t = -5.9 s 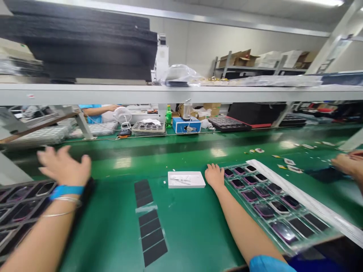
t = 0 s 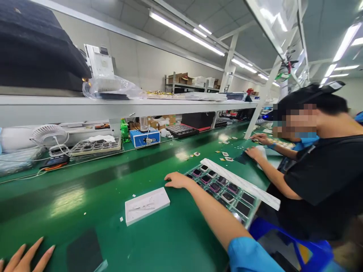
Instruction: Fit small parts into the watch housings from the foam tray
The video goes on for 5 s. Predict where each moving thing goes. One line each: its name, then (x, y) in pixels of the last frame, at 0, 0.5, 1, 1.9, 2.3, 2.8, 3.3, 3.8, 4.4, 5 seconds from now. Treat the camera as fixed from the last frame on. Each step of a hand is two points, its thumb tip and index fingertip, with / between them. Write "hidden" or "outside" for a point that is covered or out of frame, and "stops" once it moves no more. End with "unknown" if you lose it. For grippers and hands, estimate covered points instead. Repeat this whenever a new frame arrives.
white watch housing with yellow-taped battery: (196, 154) (194, 152) (182, 163) (77, 260) (85, 259) (87, 257) (84, 264) (87, 263) (79, 260) (85, 270)
right hand: (166, 180)/(165, 176) (193, 150)/(198, 150) unknown

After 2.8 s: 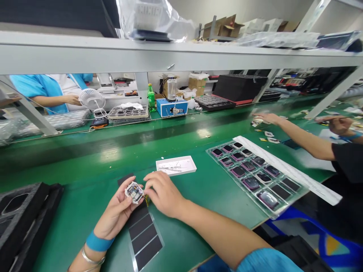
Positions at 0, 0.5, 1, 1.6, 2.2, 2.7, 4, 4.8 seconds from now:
white watch housing with yellow-taped battery: (134, 193) (134, 197) (135, 197) (130, 193) (134, 201) (137, 203) (121, 198) (129, 200)
left hand: (133, 195)/(133, 177) (134, 199)/(136, 185) (139, 201)/(138, 186) (132, 196)/(133, 183) (140, 199)/(143, 187) (145, 196)/(146, 190) (129, 188)/(129, 183) (140, 191)/(140, 187)
right hand: (147, 187)/(147, 189) (147, 188)/(146, 190) (146, 192)/(147, 195) (139, 201)/(142, 185) (145, 196)/(144, 189) (142, 190)/(138, 187) (140, 193)/(139, 195) (142, 194)/(145, 194)

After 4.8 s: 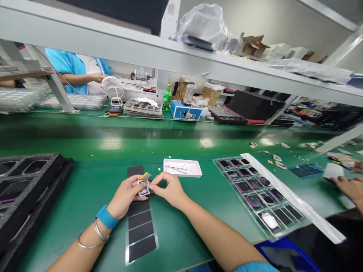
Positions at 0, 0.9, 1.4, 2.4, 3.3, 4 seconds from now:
white watch housing with yellow-taped battery: (143, 188) (144, 190) (144, 189) (145, 184) (112, 161) outside
left hand: (150, 183)/(148, 179) (151, 184)/(150, 183) (151, 184)/(150, 180) (146, 182)/(149, 175) (113, 163)/(112, 153) outside
right hand: (151, 186)/(154, 186) (147, 191)/(150, 188) (147, 187)/(149, 179) (149, 187)/(144, 187) (146, 194)/(144, 176) (138, 203)/(139, 185)

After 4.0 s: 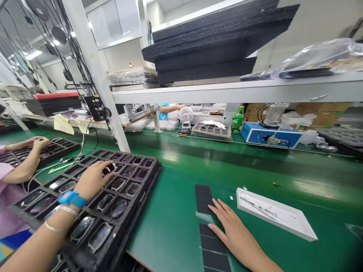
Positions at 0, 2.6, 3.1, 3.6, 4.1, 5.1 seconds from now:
purple watch housing with yellow-taped battery: hidden hidden (348, 181) (261, 195) (241, 201) (247, 202)
left hand: (113, 171)/(112, 162) (206, 199)/(204, 183) (210, 196)/(205, 182) (216, 194)/(212, 182) (227, 212)/(225, 195) (227, 213)/(220, 193)
right hand: (210, 224)/(208, 206) outside (340, 184)/(342, 180) (232, 202)/(229, 188) (230, 212)/(228, 210) (230, 213)/(231, 214)

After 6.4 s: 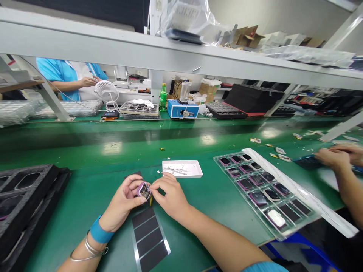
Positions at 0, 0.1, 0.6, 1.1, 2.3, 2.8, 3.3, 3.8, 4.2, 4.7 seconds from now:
purple watch housing with yellow-taped battery: (144, 191) (145, 191) (136, 188) (148, 200) (132, 190) (131, 191) (137, 195) (139, 196) (137, 195) (143, 197)
left hand: (147, 197)/(142, 178) (147, 197)/(142, 179) (135, 190)/(134, 174) (149, 198)/(153, 186) (134, 183)/(136, 177) (134, 184)/(136, 178) (144, 188)/(145, 182) (145, 190)/(147, 184) (144, 188)/(145, 182) (147, 192)/(150, 184)
right hand: (152, 187)/(151, 194) (152, 189)/(150, 195) (147, 200)/(148, 191) (152, 189)/(145, 186) (144, 194)/(142, 195) (142, 196)/(142, 197) (143, 194)/(146, 193) (142, 197)/(146, 191) (142, 195)/(140, 197) (148, 184)/(147, 186)

